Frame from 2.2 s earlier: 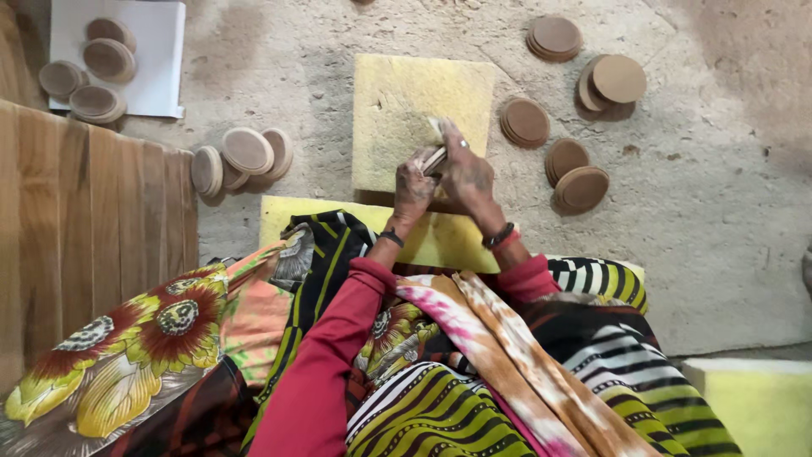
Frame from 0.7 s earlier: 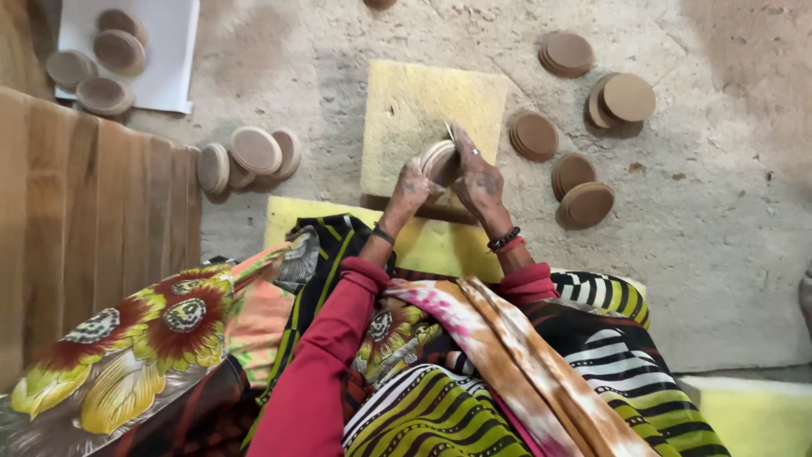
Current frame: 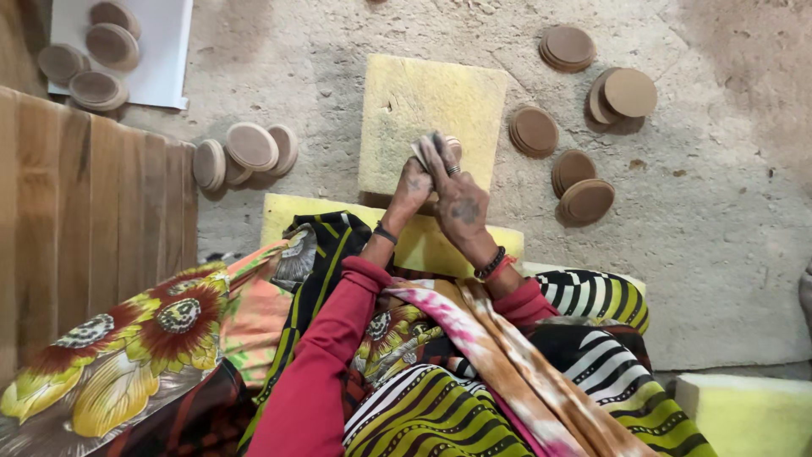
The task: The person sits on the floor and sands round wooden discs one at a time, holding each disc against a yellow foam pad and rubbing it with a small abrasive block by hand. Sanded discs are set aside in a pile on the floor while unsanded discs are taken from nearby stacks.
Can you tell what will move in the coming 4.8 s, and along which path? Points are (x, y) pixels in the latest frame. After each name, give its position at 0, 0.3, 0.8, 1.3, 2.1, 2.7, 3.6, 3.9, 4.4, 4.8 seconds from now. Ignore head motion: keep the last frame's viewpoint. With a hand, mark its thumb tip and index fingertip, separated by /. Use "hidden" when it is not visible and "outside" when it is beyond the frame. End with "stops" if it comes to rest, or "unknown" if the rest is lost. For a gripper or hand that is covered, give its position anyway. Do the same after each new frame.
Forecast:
small folded sandpaper piece: (422, 151) (452, 138) (445, 136) (453, 123) (446, 131) (445, 127) (445, 127) (441, 132) (449, 134) (452, 130)
left hand: (437, 166)/(443, 155) (447, 191)/(444, 154) (449, 160)/(447, 148) (439, 167)/(443, 147) (443, 170)/(440, 147) (440, 168)/(438, 148) (436, 166)/(426, 143) (445, 163)/(444, 146) (445, 174)/(446, 155) (437, 175)/(440, 148)
right hand: (441, 184)/(435, 142) (472, 171)/(454, 124) (465, 174)/(455, 131) (463, 153)/(457, 106) (459, 172)/(457, 128) (458, 164)/(453, 120) (457, 163)/(446, 112) (457, 177)/(450, 131) (455, 169)/(454, 133) (453, 163)/(456, 116)

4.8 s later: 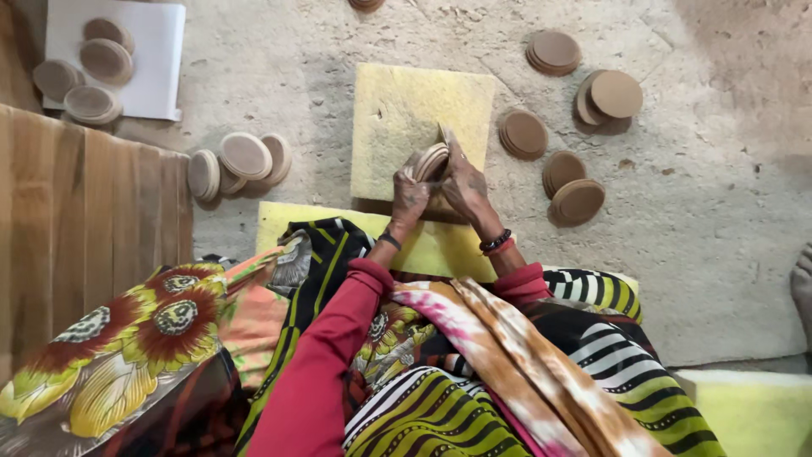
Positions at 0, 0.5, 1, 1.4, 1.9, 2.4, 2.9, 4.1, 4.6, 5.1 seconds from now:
small folded sandpaper piece: (444, 135) (442, 132) (447, 145) (443, 147) (441, 149) (440, 152) (445, 150) (449, 131) (432, 120) (433, 131)
left hand: (430, 179)/(432, 153) (433, 176)/(434, 148) (431, 182)/(446, 157) (444, 182)/(448, 164) (450, 175)/(448, 160) (446, 171)/(449, 170) (445, 179)/(447, 159) (435, 169)/(438, 151) (443, 161)/(444, 153) (430, 157)/(433, 152)
right hand: (446, 167)/(447, 120) (451, 173)/(447, 124) (468, 173)/(451, 146) (459, 181)/(455, 145) (464, 191)/(451, 153) (465, 191)/(451, 151) (469, 173)/(445, 150) (456, 166)/(452, 126) (448, 161)/(445, 117) (451, 177)/(440, 132)

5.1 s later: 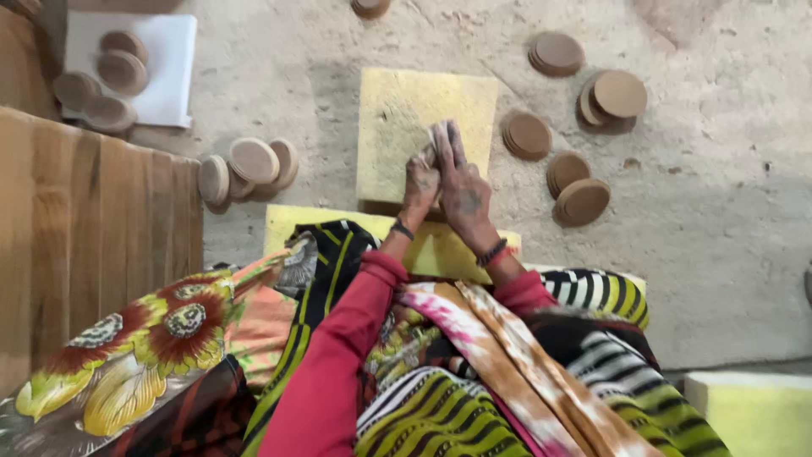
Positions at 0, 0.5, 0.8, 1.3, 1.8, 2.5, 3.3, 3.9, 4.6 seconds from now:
small stack of oval wooden discs: (430, 155) (432, 152) (440, 148) (443, 153) (435, 151) (437, 164) (450, 172) (451, 169) (447, 175)
small folded sandpaper piece: (438, 135) (437, 135) (454, 126) (454, 126) (454, 137) (493, 142) (481, 164) (485, 172) (473, 164)
left hand: (436, 160)/(438, 155) (442, 156)/(448, 148) (447, 162)/(439, 160) (437, 161)/(430, 150) (446, 169)/(448, 167) (428, 142)/(435, 134) (444, 161)/(442, 128) (443, 157)/(443, 124) (435, 150)/(433, 123)
right hand: (456, 179)/(445, 135) (456, 174)/(437, 134) (452, 161)/(453, 109) (456, 159)/(448, 112) (467, 174)/(465, 137) (490, 153)/(501, 123) (473, 165)/(486, 166) (478, 171)/(488, 170) (467, 164)/(475, 162)

